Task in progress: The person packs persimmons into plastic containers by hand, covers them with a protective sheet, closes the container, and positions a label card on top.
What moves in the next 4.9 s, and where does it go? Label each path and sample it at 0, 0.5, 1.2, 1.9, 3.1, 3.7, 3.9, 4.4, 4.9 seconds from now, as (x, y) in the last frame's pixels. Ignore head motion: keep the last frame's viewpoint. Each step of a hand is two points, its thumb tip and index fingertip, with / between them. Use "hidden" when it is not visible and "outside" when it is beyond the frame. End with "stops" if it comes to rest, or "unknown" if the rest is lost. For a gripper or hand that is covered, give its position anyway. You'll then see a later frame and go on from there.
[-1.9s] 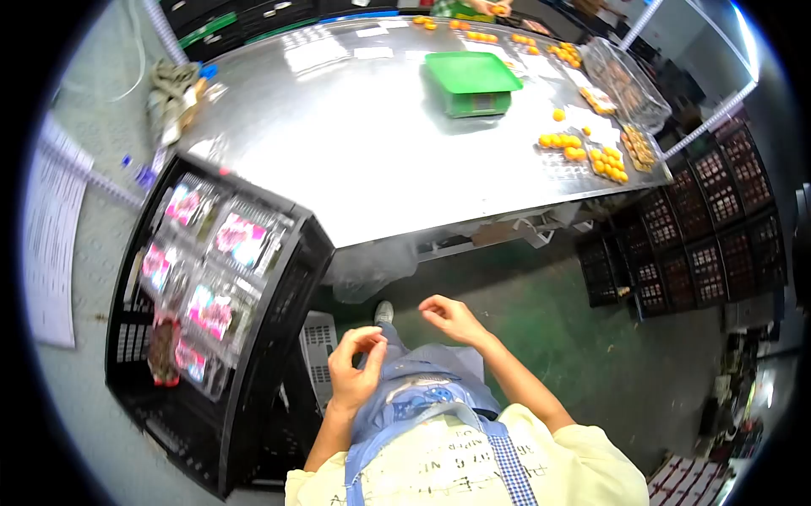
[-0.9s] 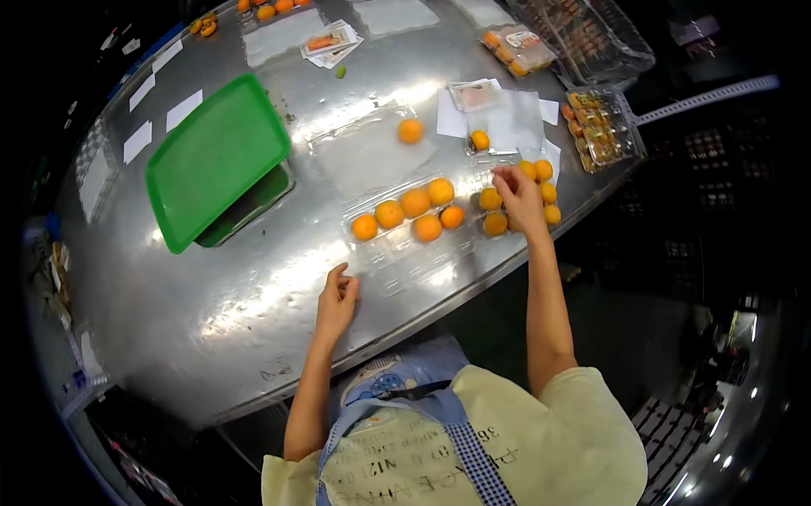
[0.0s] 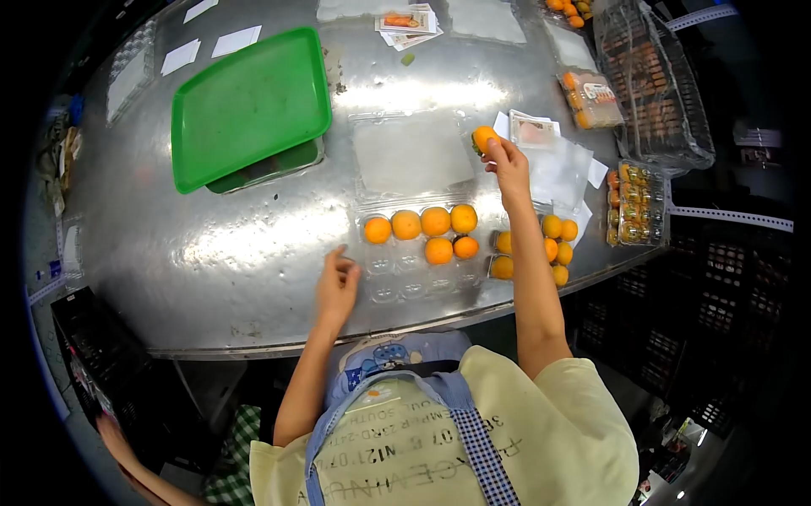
orange persimmon: (484, 139) (436, 290) (549, 279) (536, 262) (495, 230) (499, 239) (497, 242) (498, 247) (552, 176)
left hand: (358, 268)/(349, 250) (416, 306)/(438, 276) (562, 293)/(556, 273) (542, 271)/(543, 248) (503, 230)/(499, 211) (505, 236)/(502, 219) (500, 236)/(502, 224) (506, 240)/(509, 225) (493, 232)/(491, 222)
right hand: (489, 142)/(487, 139) (444, 320)/(440, 275) (574, 287)/(553, 272) (574, 267)/(551, 255) (515, 251)/(511, 213) (517, 258)/(511, 219) (518, 258)/(507, 224) (526, 238)/(508, 221) (574, 189)/(566, 166)

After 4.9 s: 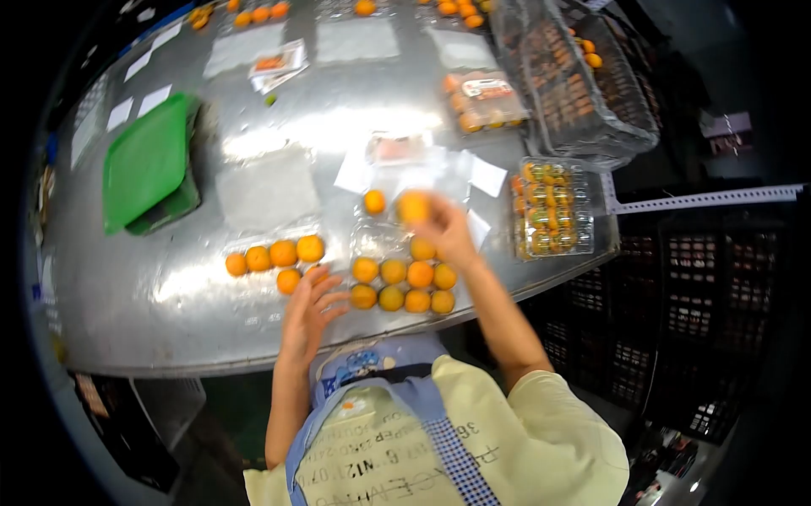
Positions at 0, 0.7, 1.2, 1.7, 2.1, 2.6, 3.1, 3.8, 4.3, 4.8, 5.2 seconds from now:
orange persimmon: (365, 269) (365, 269) (363, 271) (365, 276) (346, 305) (341, 291) (262, 292) (271, 289) stops
orange persimmon: (422, 248) (422, 248) (422, 248) (422, 248) (422, 248) (422, 248) (422, 248) (422, 248) (436, 241) (364, 298) (325, 304)
left hand: (307, 282)/(327, 270) (223, 310)/(219, 304) (234, 311)/(225, 303) (301, 312)/(276, 282) (343, 329)/(322, 298) (260, 331)/(250, 316) (232, 339)/(226, 331) (242, 323)/(236, 310) (237, 322)/(225, 309) (355, 311)/(352, 275) (290, 303)/(325, 286)
right hand: (416, 223)/(415, 196) (384, 207)/(386, 184) (369, 280)/(355, 256) (360, 293)/(353, 262) (344, 326)/(332, 285) (340, 312)/(331, 279) (264, 302)/(245, 287) (429, 251)/(426, 230) (439, 260)/(430, 228) (371, 322)/(354, 284) (366, 313)/(356, 289)

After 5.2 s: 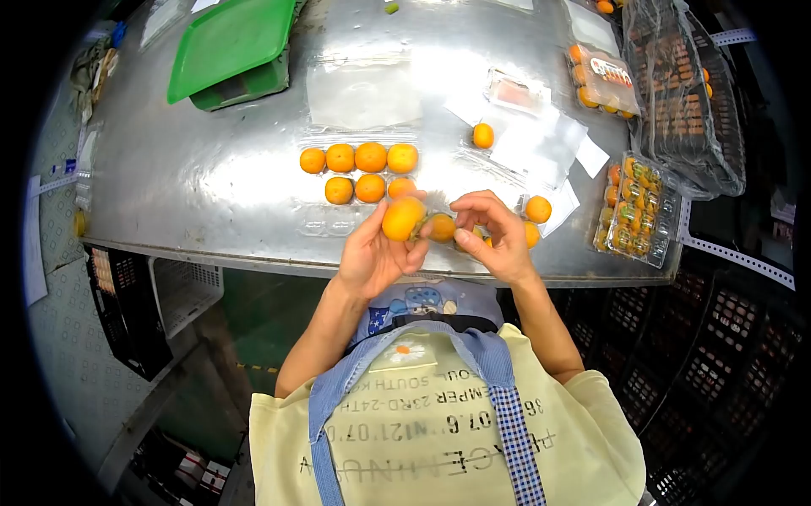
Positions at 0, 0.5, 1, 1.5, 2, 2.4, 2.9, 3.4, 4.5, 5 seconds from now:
orange persimmon: (403, 218) (350, 234) (363, 227) (354, 223) (393, 219) stops
orange persimmon: (505, 224) (505, 224) (505, 224) (505, 224) (505, 224) (510, 224) (677, 175) hidden hidden hidden
orange persimmon: (539, 209) (539, 209) (539, 209) (539, 209) (539, 209) (539, 209) (539, 209) (539, 209) (539, 209) (590, 189)
open clear plastic clamshell container: (494, 207) (494, 207) (494, 207) (494, 207) (494, 207) (494, 207) (494, 207) (494, 207) (527, 209) (552, 203)
left hand: (377, 200)/(422, 194) (360, 241)/(349, 216) (327, 229)/(311, 210) (298, 223)/(294, 209) (300, 221)/(296, 207) (291, 222)/(279, 207) (292, 230)/(285, 216) (288, 237)/(281, 226) (354, 227)/(355, 219) (341, 228)/(341, 218)
right hand: (456, 236)/(456, 207) (384, 257)/(372, 215) (374, 243)/(371, 210) (377, 236)/(359, 211) (520, 216)/(530, 198) (516, 239)/(519, 214) (673, 176)/(675, 165) (579, 178)/(584, 160) (578, 219)/(576, 218) (598, 195)/(609, 185)

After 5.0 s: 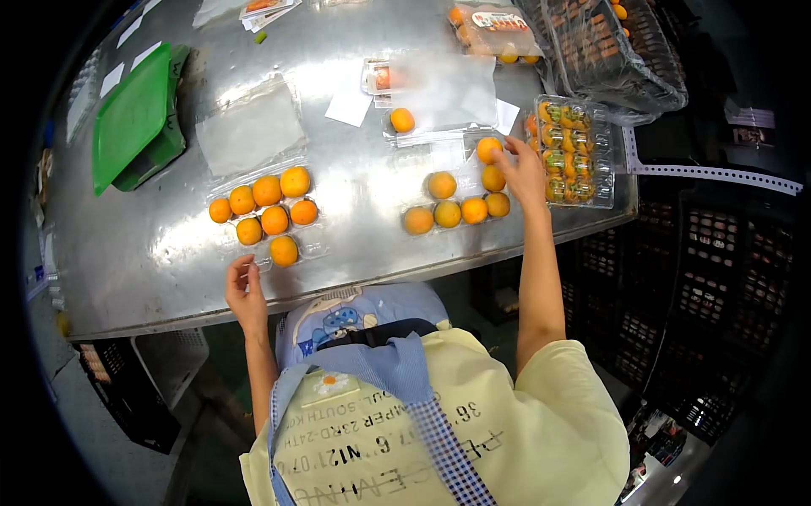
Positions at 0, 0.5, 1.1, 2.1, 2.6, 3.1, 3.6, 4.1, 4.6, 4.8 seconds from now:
orange persimmon: (489, 149) (498, 144) (370, 200) (286, 262) (288, 262) (548, 24) hidden hidden hidden hidden
orange persimmon: (493, 177) (493, 177) (493, 177) (493, 177) (493, 177) (493, 177) (493, 177) (499, 177) (491, 183) (469, 186)
left hand: (252, 266)/(250, 257) (219, 269)/(212, 263) (241, 265)/(239, 260) (269, 262)/(279, 237) (257, 256)/(284, 236) (269, 255)/(271, 234) (249, 267)/(234, 250) (241, 263)/(231, 242) (223, 263)/(210, 250) (223, 261)/(211, 249)
right hand: (499, 153)/(510, 139) (490, 152)/(507, 136) (374, 223)/(373, 196) (300, 279)/(275, 251) (300, 281)/(277, 248) (555, 49)/(540, 35) (509, 162)/(508, 142) (504, 193)/(502, 167) (496, 203)/(498, 165) (477, 202)/(483, 161)

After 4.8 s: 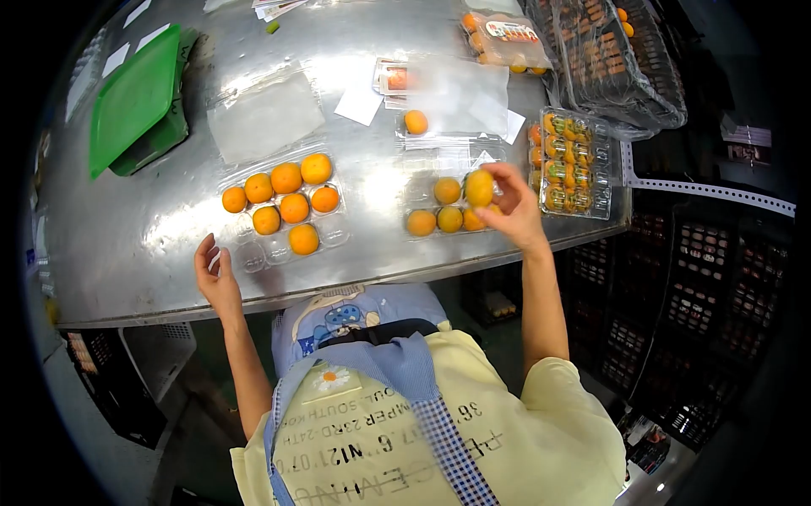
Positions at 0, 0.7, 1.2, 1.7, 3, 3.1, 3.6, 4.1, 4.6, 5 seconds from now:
orange persimmon: (479, 188) (501, 189) stops
orange persimmon: (473, 220) (473, 220) (476, 222) (418, 235) (329, 231) (329, 232) (354, 219) stops
orange persimmon: (421, 223) (421, 223) (421, 223) (421, 223) (421, 223) (421, 223) (421, 223) (422, 224) (442, 224) (478, 220)
left hand: (223, 251)/(211, 237) (222, 263)/(214, 251) (221, 259)/(214, 248) (318, 267)/(297, 226) (237, 259)/(225, 244) (242, 257)/(232, 240) (262, 256)/(250, 236) stops
right hand: (481, 205)/(488, 167) (506, 202)/(509, 176) (478, 234)/(482, 207) (423, 244)/(415, 213) (336, 245)/(321, 222) (338, 243)/(321, 222) (410, 218)/(408, 197) (433, 239)/(437, 215) (448, 236)/(457, 213) (486, 226)/(496, 215)

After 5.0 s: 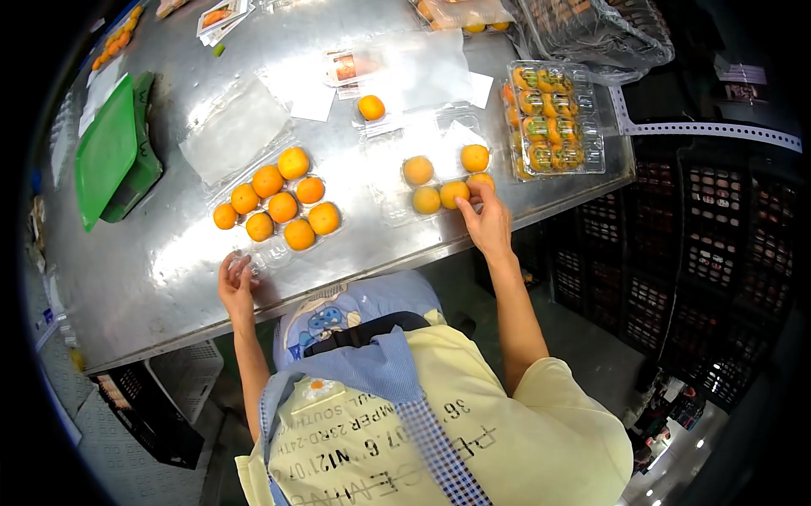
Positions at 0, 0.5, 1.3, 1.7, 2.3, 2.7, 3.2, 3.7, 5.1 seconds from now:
orange persimmon: (371, 108) (371, 108) (371, 108) (371, 108) (372, 118) (290, 250) (280, 268) (258, 269) (248, 263)
left hand: (247, 267)/(235, 253) (247, 267)/(235, 253) (247, 267)/(235, 252) (247, 267)/(234, 252) (232, 272)/(211, 259) (283, 278)/(259, 236) (262, 289)/(253, 270) (239, 295)/(236, 285) (230, 283)/(226, 273)
right hand: (461, 200)/(470, 187) (486, 200)/(502, 175) (486, 202)/(501, 181) (449, 157)/(465, 133) (361, 138)/(369, 94) (296, 267)/(266, 244) (281, 289)/(259, 262) (260, 283)/(240, 267) (592, 145)/(594, 143)

